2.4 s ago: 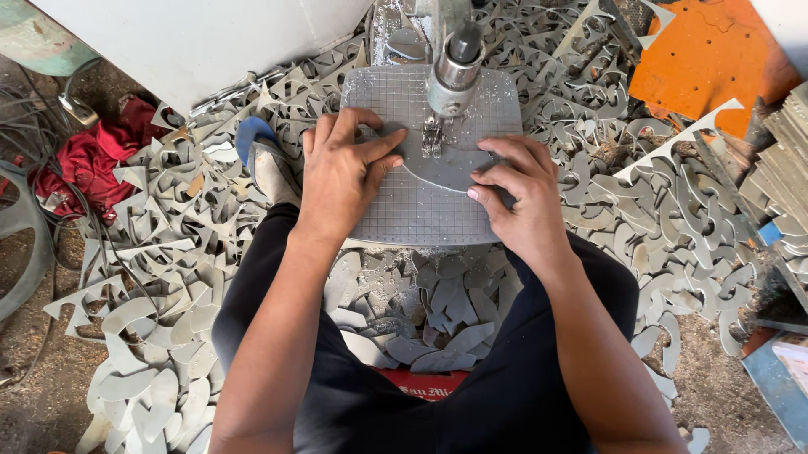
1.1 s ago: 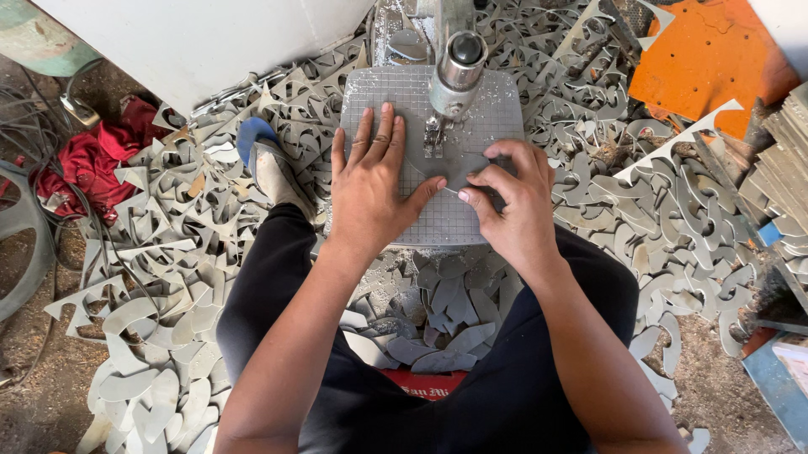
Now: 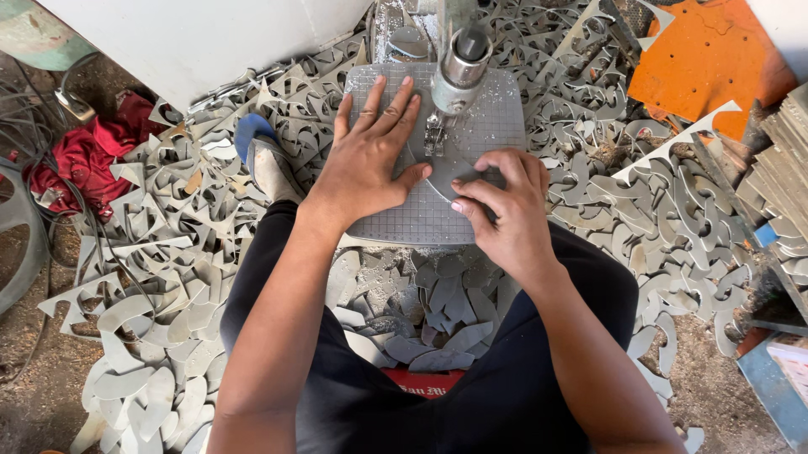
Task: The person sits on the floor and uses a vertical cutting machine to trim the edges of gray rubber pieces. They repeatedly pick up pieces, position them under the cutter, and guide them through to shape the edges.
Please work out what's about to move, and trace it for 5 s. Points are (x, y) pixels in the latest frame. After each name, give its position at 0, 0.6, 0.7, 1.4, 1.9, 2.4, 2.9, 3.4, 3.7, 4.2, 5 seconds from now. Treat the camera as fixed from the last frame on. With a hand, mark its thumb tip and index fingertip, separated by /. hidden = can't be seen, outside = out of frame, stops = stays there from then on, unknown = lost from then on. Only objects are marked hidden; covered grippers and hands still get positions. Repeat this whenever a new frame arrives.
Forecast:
left hand: (429, 171)/(414, 97) (444, 194)/(414, 111) (442, 194)/(417, 111) (432, 191)/(423, 111) (428, 195)/(414, 124) (421, 192)/(425, 117) (440, 209)/(412, 137) (427, 195)/(414, 129) (425, 191)/(415, 125) (421, 187)/(415, 125) (419, 178)/(416, 123)
right hand: (456, 205)/(457, 190) (455, 213)/(475, 180) (451, 211)/(475, 182) (436, 211)/(464, 187) (430, 207)/(460, 185) (421, 201)/(453, 185) (471, 178)/(461, 144) (466, 178)/(458, 147) (466, 178)/(458, 147) (466, 177)/(461, 144) (465, 176)/(461, 139)

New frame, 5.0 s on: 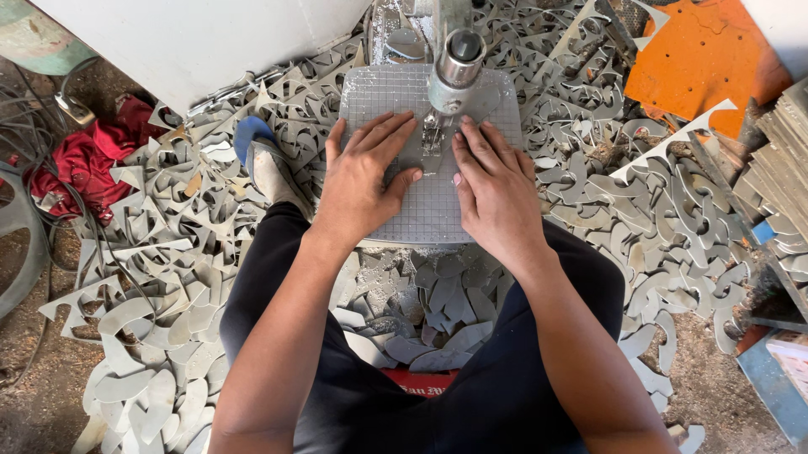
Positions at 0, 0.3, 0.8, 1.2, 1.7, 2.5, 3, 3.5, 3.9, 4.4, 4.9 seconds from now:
curved gray rubber piece: (436, 154) (436, 151) (436, 149) (437, 146) (438, 142) (442, 138) (445, 135) (471, 129) (500, 145) (430, 216) (615, 232)
curved gray rubber cutout: hidden hidden hidden hidden hidden hidden hidden (394, 99) (381, 101) (364, 180) (415, 259)
left hand: (417, 178)/(414, 124) (415, 176)/(418, 133) (415, 171)/(415, 128) (416, 168)/(415, 126) (415, 163)/(415, 123) (415, 155)/(417, 118) (414, 149)/(424, 120) (405, 124)/(418, 96) (392, 179)/(367, 143) (401, 265)/(409, 225) (431, 266)/(445, 248)
right hand: (462, 176)/(459, 140) (462, 175)/(460, 139) (462, 176)/(460, 137) (463, 172)/(461, 137) (461, 172)/(462, 136) (461, 170)/(464, 133) (461, 170)/(463, 127) (459, 167)/(459, 129) (501, 171)/(509, 142) (431, 248)/(428, 205) (619, 284)/(636, 253)

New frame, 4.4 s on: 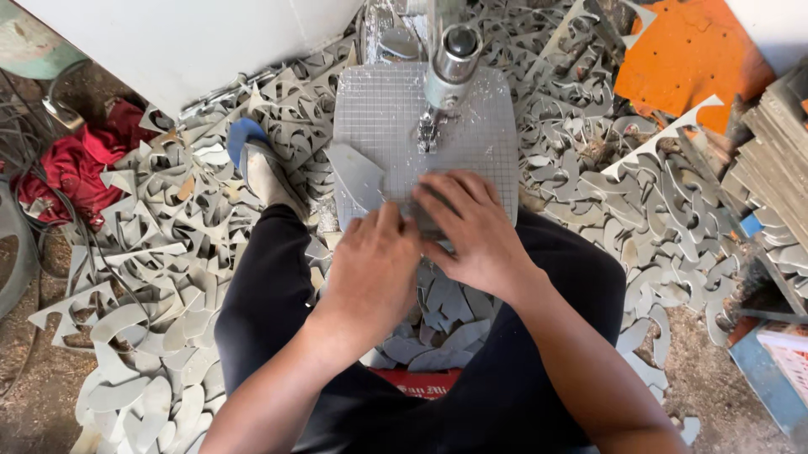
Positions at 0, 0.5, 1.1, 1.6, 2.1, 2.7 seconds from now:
curved gray rubber piece: (427, 214) (609, 226) hidden hidden hidden hidden
curved gray rubber cutout: (361, 179) (414, 256) hidden hidden hidden hidden
left hand: (400, 264)/(406, 224) (430, 263)/(444, 244) (413, 281)/(412, 272) (358, 254)/(347, 233) (455, 314)/(451, 307) (415, 211)/(393, 167)
right hand: (428, 246)/(424, 203) (615, 278)/(630, 247) (428, 229)/(466, 246) (440, 236)/(484, 251) (502, 199)/(508, 222) (463, 218)/(471, 183)

